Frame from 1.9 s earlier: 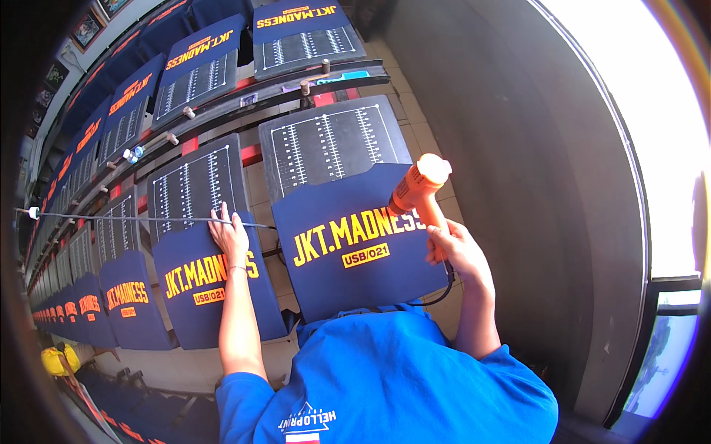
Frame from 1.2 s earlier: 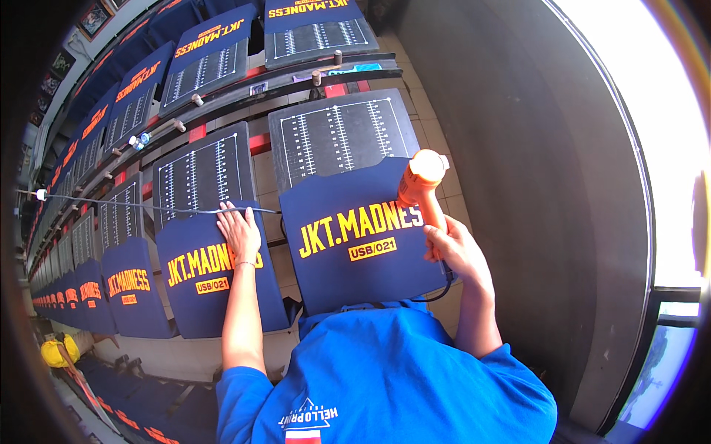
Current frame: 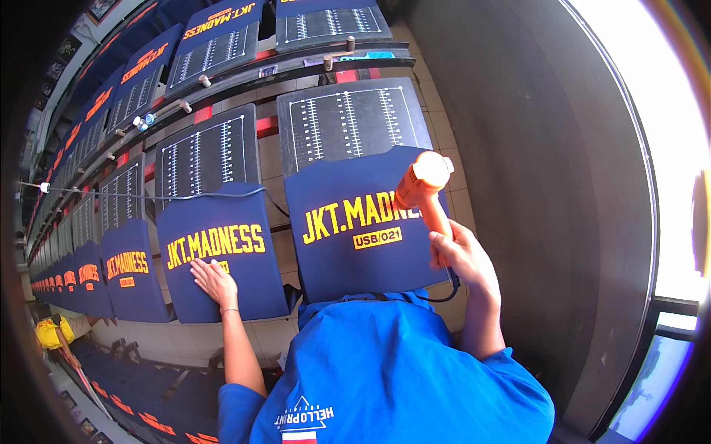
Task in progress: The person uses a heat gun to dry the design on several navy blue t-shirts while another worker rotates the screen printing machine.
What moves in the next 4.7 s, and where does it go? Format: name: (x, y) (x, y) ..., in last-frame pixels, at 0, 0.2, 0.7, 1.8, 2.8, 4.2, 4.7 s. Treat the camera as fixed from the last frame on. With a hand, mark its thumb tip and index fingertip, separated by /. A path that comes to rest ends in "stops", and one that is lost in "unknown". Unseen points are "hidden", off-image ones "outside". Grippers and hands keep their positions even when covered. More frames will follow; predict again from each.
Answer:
orange heat gun: (423, 186) (421, 172) (414, 175) (405, 201) (399, 179) (384, 203) (372, 210)
left hand: (212, 261)/(194, 259) (199, 263)/(184, 265) (210, 271)/(192, 268) (222, 264)/(203, 258) (269, 250)/(253, 230) (261, 262)/(245, 241) (194, 263)/(177, 259)
right hand: (431, 235)/(432, 238) (428, 216)/(429, 221) (423, 220)/(423, 223) (411, 250)/(411, 250) (395, 221)/(397, 226) (389, 251)/(392, 253) (381, 259)/(383, 260)

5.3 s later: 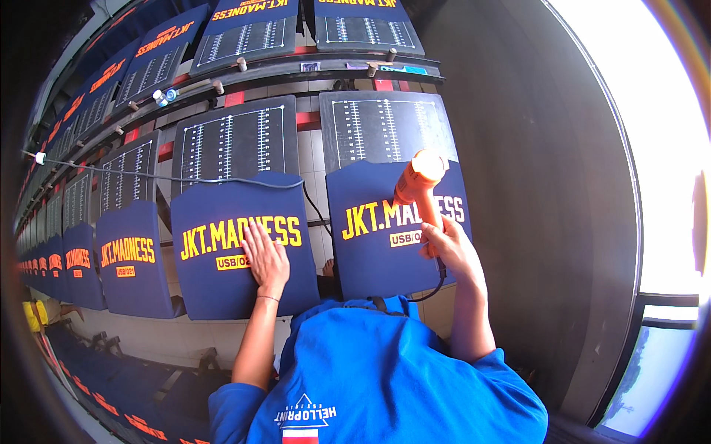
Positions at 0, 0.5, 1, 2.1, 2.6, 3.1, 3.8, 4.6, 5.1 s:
orange heat gun: (420, 184) (413, 198) (408, 192) (393, 191) (381, 188) (371, 193) (386, 212) (360, 215) (366, 190)
left hand: (275, 242)/(256, 224) (246, 247)/(229, 231) (218, 245)/(199, 237) (207, 253)/(188, 249) (240, 245)/(221, 234) (302, 253)/(288, 231) (203, 243)/(184, 240) (257, 252)/(238, 235) (232, 241)/(212, 231)
right hand: (425, 223)/(424, 228) (424, 240)/(423, 245) (418, 234)/(418, 237) (404, 235)/(405, 240) (394, 232)/(395, 235) (384, 240)/(388, 244) (397, 262)/(400, 263) (377, 266)/(380, 265) (377, 235)/(382, 239)

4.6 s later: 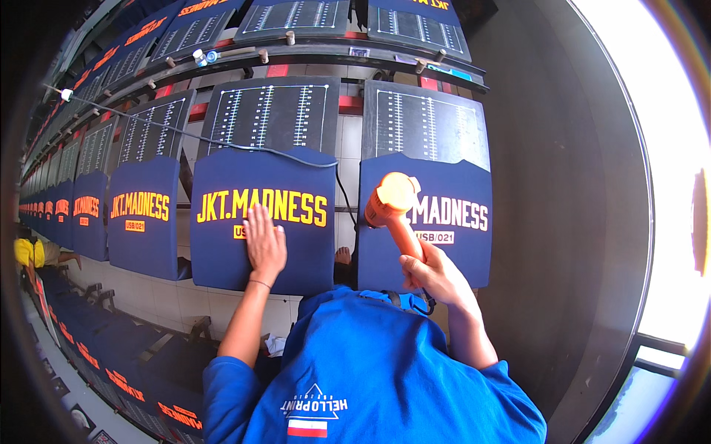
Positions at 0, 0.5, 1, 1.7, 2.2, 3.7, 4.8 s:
orange heat gun: (393, 205) (403, 181) (393, 196) (456, 223) (452, 223) (470, 225) (489, 230)
black power cord: (263, 151) (263, 151) (263, 151) (281, 157) (307, 238) hidden (321, 238)
left hand: (276, 227)/(260, 206) (252, 211)/(233, 198) (320, 236)/(306, 210) (286, 151)/(295, 158) (343, 242)/(341, 244) unknown
right hand: (403, 258)/(404, 259) (407, 228)/(410, 233) (403, 246)/(405, 249) (455, 271)/(450, 267) (458, 268)/(451, 265) (474, 270)/(469, 267) (481, 276)/(476, 269)

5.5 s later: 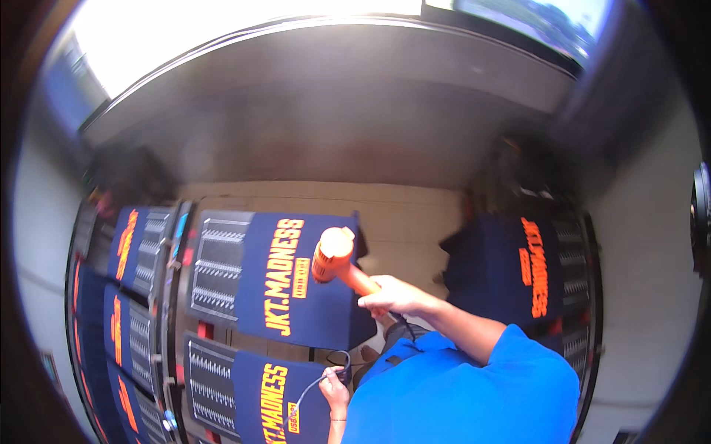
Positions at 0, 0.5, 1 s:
orange heat gun: (336, 259) (554, 245) (571, 226)
black power cord: (330, 373) (395, 297) (443, 157)
left hand: (329, 367)/(343, 369) (331, 278)/(348, 280) (380, 5)/(399, 10)
right hand: (360, 302)/(363, 297) (538, 270)/(534, 271) (562, 246)/(557, 251)

